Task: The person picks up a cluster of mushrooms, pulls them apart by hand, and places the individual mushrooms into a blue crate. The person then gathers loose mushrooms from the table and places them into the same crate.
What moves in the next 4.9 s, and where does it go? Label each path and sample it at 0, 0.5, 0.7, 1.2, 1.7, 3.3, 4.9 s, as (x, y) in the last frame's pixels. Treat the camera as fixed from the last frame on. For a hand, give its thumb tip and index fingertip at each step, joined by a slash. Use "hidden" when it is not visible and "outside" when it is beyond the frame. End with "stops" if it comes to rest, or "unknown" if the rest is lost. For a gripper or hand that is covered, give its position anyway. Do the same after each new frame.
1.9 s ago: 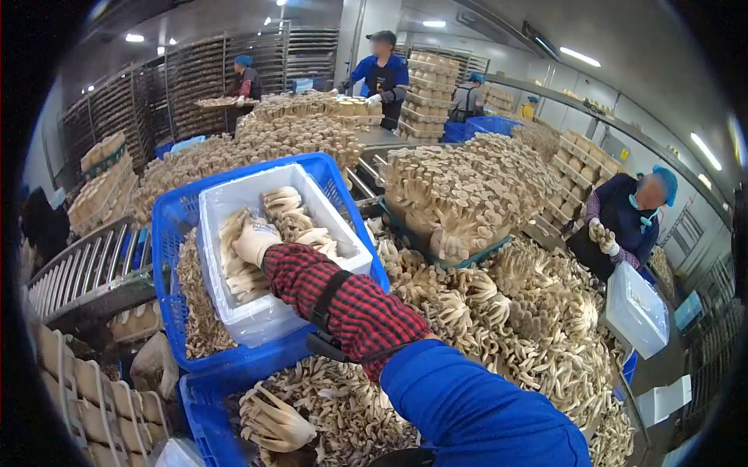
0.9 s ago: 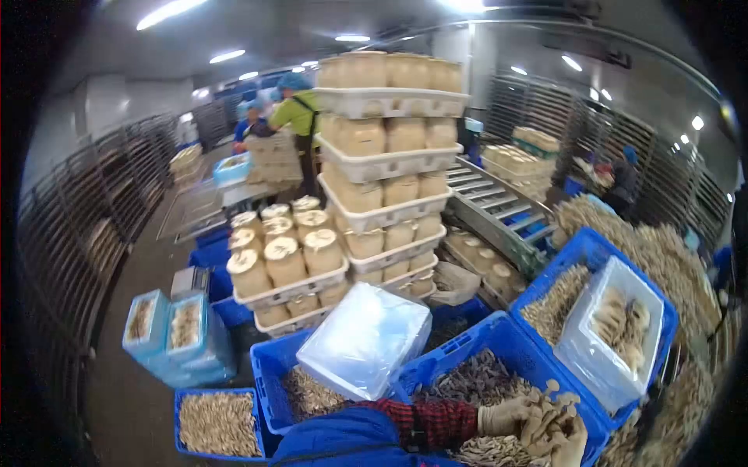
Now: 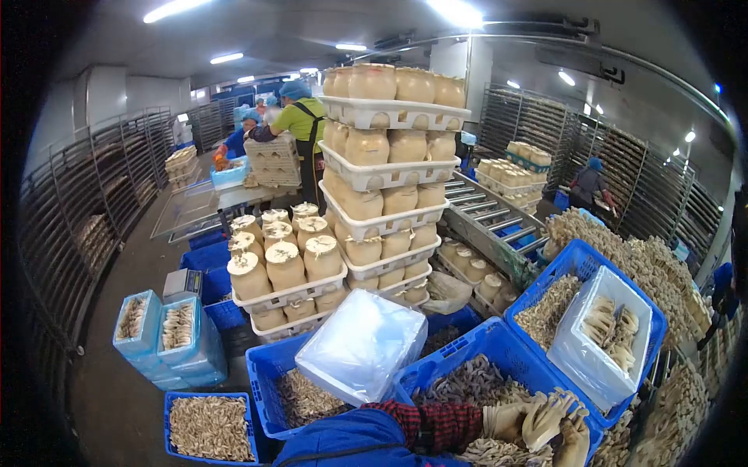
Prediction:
mushroom cluster: (549, 420) (526, 404) (536, 415) (548, 410) (556, 403) (631, 293) hidden
few single mushrooms: hidden (569, 417) (577, 418) (582, 440) (571, 450) (593, 436) hidden
left hand: (535, 410)/(552, 416) (545, 401)/(549, 381) (542, 421)/(562, 399) (559, 404)/(561, 388) (550, 395)/(561, 397) (624, 306)/(636, 299) unknown
right hand: (570, 420)/(561, 418) (576, 415)/(571, 406) (571, 412)/(567, 407) (599, 432)/(601, 422) (570, 444)/(577, 436) (587, 436)/(595, 440) unknown

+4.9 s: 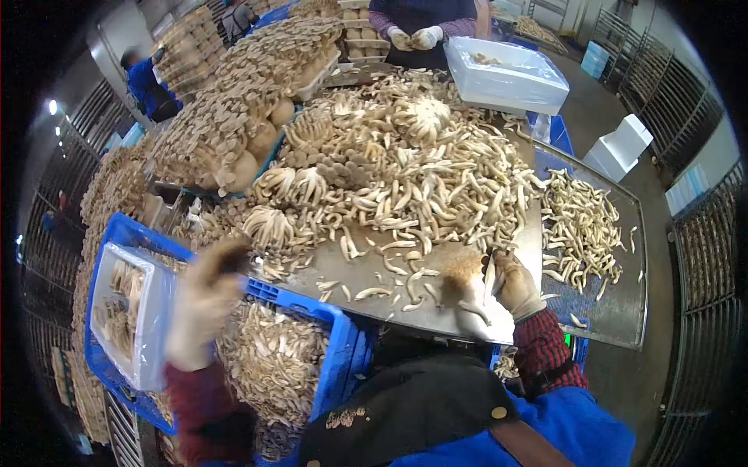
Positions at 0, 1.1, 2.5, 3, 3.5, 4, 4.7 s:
large heap of loose mushrooms: (456, 193) (480, 185) (455, 235) (457, 251) (453, 248) (585, 220) (576, 215)
left hand: (245, 283)/(243, 243) (464, 143)/(459, 125) (405, 193)/(404, 186) (401, 191)/(405, 188) (430, 189)/(433, 182) (585, 143)/(584, 136) (459, 319)/(458, 299)
right hand: (496, 253)/(487, 251) (529, 149)/(526, 144) (482, 178)/(469, 176) (502, 187)/(490, 186) (499, 201)/(489, 196) (579, 197)/(573, 190) (514, 300)/(504, 282)

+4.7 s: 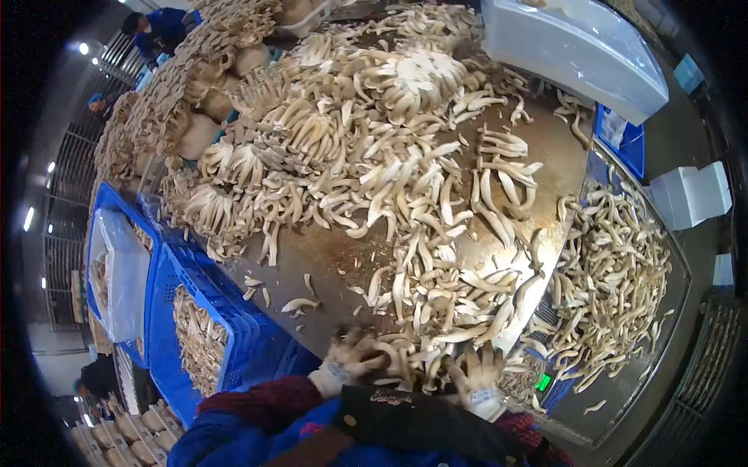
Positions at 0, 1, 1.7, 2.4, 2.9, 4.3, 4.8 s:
handful of loose mushrooms: (450, 292) (405, 190) (407, 250) (402, 296) (402, 296) (404, 272) (405, 264)
left hand: (372, 371)/(381, 349) (368, 124)/(371, 107) (367, 158)/(374, 155) (413, 198)/(414, 164) (388, 211)/(399, 186) (360, 201)/(362, 189) (351, 207)/(351, 188)
right hand: (447, 380)/(443, 357) (421, 111)/(417, 103) (427, 163)/(420, 158) (415, 212)/(419, 171) (426, 218)/(436, 219) (462, 222)/(465, 202) (451, 296)/(457, 277)

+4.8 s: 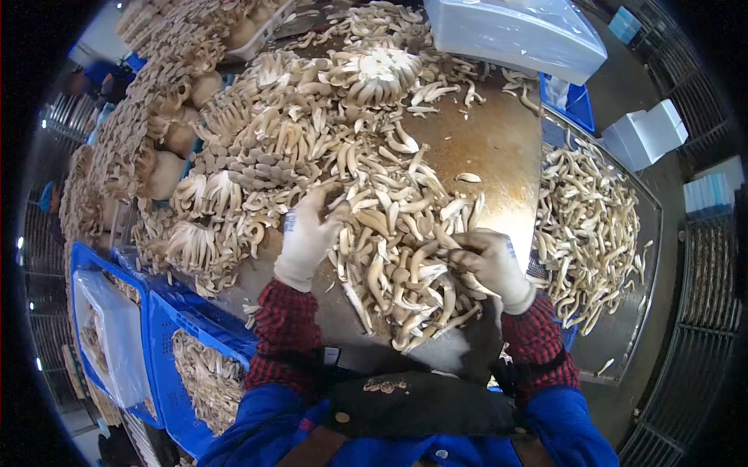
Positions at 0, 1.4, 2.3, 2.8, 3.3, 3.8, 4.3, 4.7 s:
handful of loose mushrooms: (403, 251) (390, 217) (400, 213) (618, 210) (588, 213) hidden hidden hidden
handful of loose mushrooms: hidden hidden hidden hidden (388, 198) (388, 198) (388, 198) (404, 216)
left hand: (346, 206)/(341, 189) (386, 231)/(341, 181) (405, 257)/(361, 187) (592, 236)/(612, 159) (400, 334)/(405, 298) (308, 204)/(298, 194) (333, 147)/(347, 140) (378, 194)/(370, 172)
right hand: (456, 267)/(456, 249) (412, 181)/(406, 163) (413, 237)/(425, 179) (655, 216)/(655, 196) (446, 312)/(451, 256) (465, 141)/(468, 130) (401, 127)/(392, 122) (425, 177)/(417, 167)

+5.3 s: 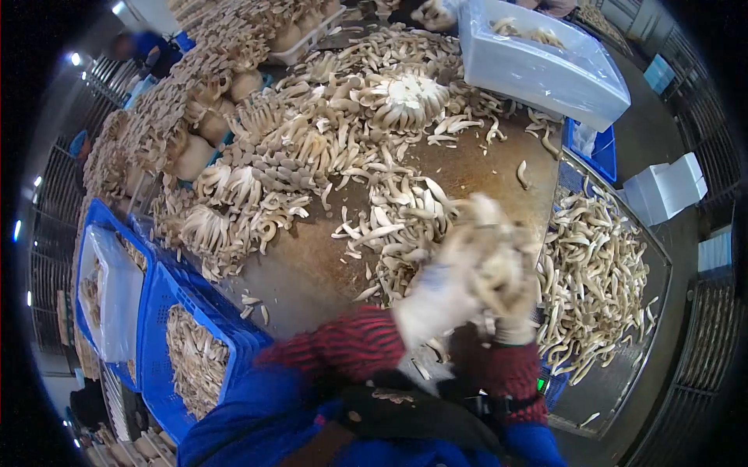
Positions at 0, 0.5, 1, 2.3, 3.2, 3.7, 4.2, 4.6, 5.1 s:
handful of loose mushrooms: (497, 257) (595, 240) hidden hidden hidden hidden hidden hidden hidden
small bunch of thick mushrooms: hidden hidden (369, 115) (374, 238) (356, 260) (350, 268) (362, 270) (372, 255) (361, 239)
left hand: (503, 300)/(501, 232) (410, 156)/(396, 137) (362, 101)/(343, 94) (375, 262)/(383, 242) (360, 305)/(367, 255) (346, 313)/(362, 263) (353, 302)/(374, 256) (381, 288)/(381, 241) (366, 271)/(378, 231)
right hand: (517, 261)/(516, 243) (557, 224)/(560, 205) (386, 120)/(389, 120) (417, 255)/(401, 240) (402, 301)/(407, 283) (405, 297)/(406, 273) (406, 293)/(409, 276) (397, 289)/(401, 261) (417, 270)/(415, 254)

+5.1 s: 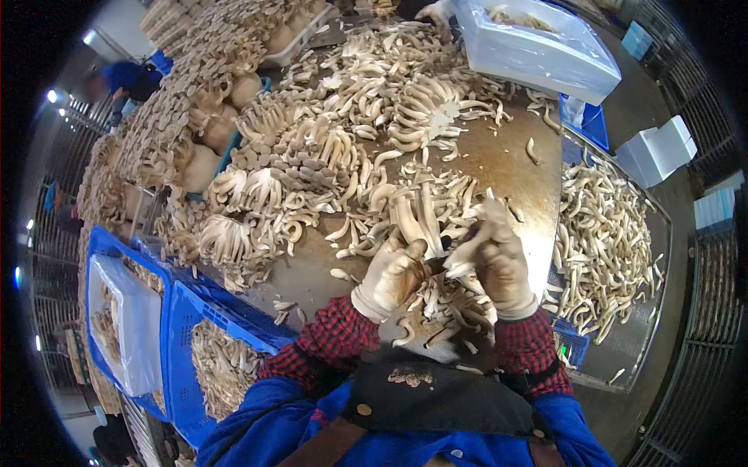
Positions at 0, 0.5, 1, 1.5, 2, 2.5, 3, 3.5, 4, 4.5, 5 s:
small bunch of thick mushrooms: (415, 222) (432, 230) (421, 233) (413, 243) (347, 272) (99, 365) (109, 343) hidden hidden hidden hidden
small bunch of curved mushrooms: hidden hidden hidden hidden hidden hidden hidden (384, 224) (392, 203) (415, 221) (403, 211)
left hand: (427, 251)/(427, 213) (429, 265)/(434, 219) (426, 275)/(423, 231) (417, 280)/(412, 235) (357, 299)/(344, 254) (104, 366)/(99, 346) (121, 365)/(115, 354) (143, 296)/(136, 269) (390, 215)/(389, 190) (420, 246)/(416, 200) (405, 220)/(412, 200)
right hand: (478, 242)/(473, 228) (463, 252)/(469, 230) (475, 242)/(460, 235) (437, 271)/(436, 251) (375, 289)/(368, 271) (254, 317)/(252, 301) (313, 267)/(308, 248) (453, 238)/(463, 210) (415, 209)/(403, 184) (445, 222)/(437, 197) (442, 246)/(416, 234)

